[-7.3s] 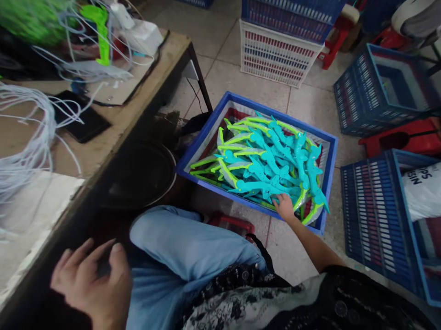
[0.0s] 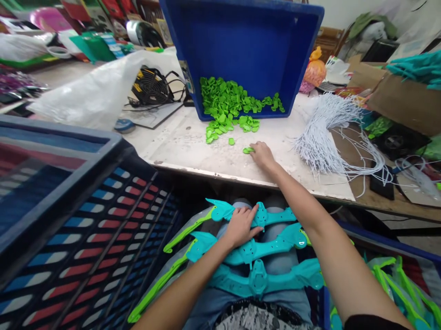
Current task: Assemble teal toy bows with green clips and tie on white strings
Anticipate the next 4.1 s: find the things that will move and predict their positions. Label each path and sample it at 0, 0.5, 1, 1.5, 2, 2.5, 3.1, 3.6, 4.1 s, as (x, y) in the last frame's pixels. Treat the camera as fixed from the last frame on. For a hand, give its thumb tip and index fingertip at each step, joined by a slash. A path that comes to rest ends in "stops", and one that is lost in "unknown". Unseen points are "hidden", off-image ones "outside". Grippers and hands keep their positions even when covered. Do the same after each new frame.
small green clip: (250, 150) (273, 168) (264, 214) (263, 216) (265, 210) (262, 216) (262, 215) (259, 215) (258, 215)
left hand: (262, 228)/(258, 205) (260, 222)/(256, 201) (260, 212)/(262, 210) (265, 210)/(264, 210) (266, 210)/(264, 209) (263, 204)/(264, 207) (265, 210)/(262, 210) (262, 211)/(262, 208) (260, 208)/(258, 201)
right hand: (252, 152)/(249, 148) (273, 168)/(270, 160) (263, 215)/(258, 204) (262, 219)/(260, 210) (263, 215)/(263, 205) (262, 220)/(259, 213) (259, 219)/(261, 202) (257, 222)/(260, 204) (314, 227)/(310, 226)

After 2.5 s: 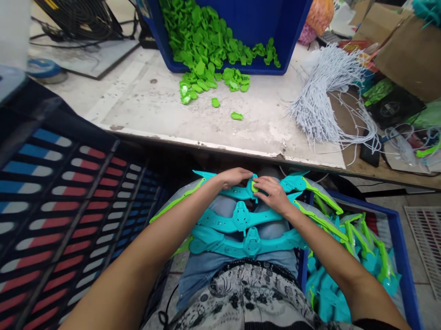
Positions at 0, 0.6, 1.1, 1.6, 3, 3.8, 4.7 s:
white string: hidden hidden hidden hidden (364, 168) (372, 189) (373, 184)
left hand: (255, 176)/(256, 179) (258, 181)/(254, 182) (254, 183)/(253, 180) (252, 180)/(249, 172) (280, 208)/(277, 209) (319, 215)/(319, 220) (329, 215)/(329, 217)
right hand: (254, 191)/(251, 185) (251, 191)/(253, 174) (249, 193)/(251, 176) (306, 195)/(302, 195) (372, 203)/(364, 203) (346, 215)/(337, 220) (332, 212)/(331, 207)

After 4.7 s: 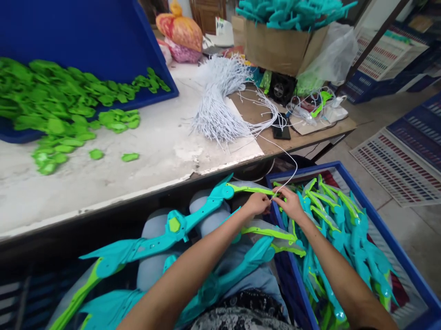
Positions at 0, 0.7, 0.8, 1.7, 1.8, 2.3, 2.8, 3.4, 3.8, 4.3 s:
teal toy bow with green limbs: (175, 226) (172, 227) (168, 231) (168, 225) (169, 225) (150, 235) (119, 256) (110, 263) (133, 245) (142, 244)
white string: (289, 156) (185, 244) (162, 271) (145, 243) (147, 241) (140, 242) (106, 268) (104, 253) (124, 244) (129, 239)
left hand: (273, 201)/(271, 204) (30, 293)/(51, 283) (62, 290)/(79, 267) outside outside outside outside outside outside outside
right hand: (273, 197)/(272, 193) (247, 196)/(245, 184) (203, 220)/(195, 210) (176, 224)/(158, 227) (176, 224)/(158, 227) (164, 231)/(154, 229) outside outside outside outside

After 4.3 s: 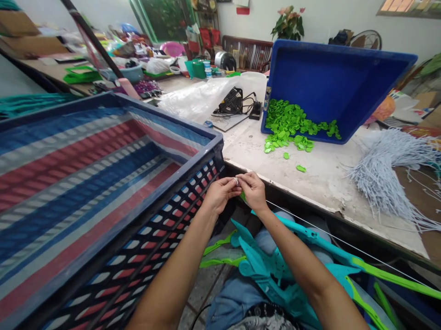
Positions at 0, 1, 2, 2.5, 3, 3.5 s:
teal toy bow with green limbs: (307, 235) (313, 239) (311, 229) (310, 244) stops
small green clip: (301, 169) (301, 169) (318, 184) (331, 195) (318, 246) (312, 250)
white string: (331, 235) (332, 239) (323, 211) (288, 207) (300, 212) (301, 211)
left hand: (242, 180)/(238, 181) (246, 181)/(244, 183) (306, 230)/(306, 220) (313, 242)/(307, 235) (320, 240)/(311, 241) (319, 246)/(308, 240)
right hand: (239, 179)/(233, 177) (247, 180)/(243, 183) (318, 182)/(317, 189) (331, 199)/(331, 193) (320, 249)/(317, 243) (310, 253)/(314, 245)

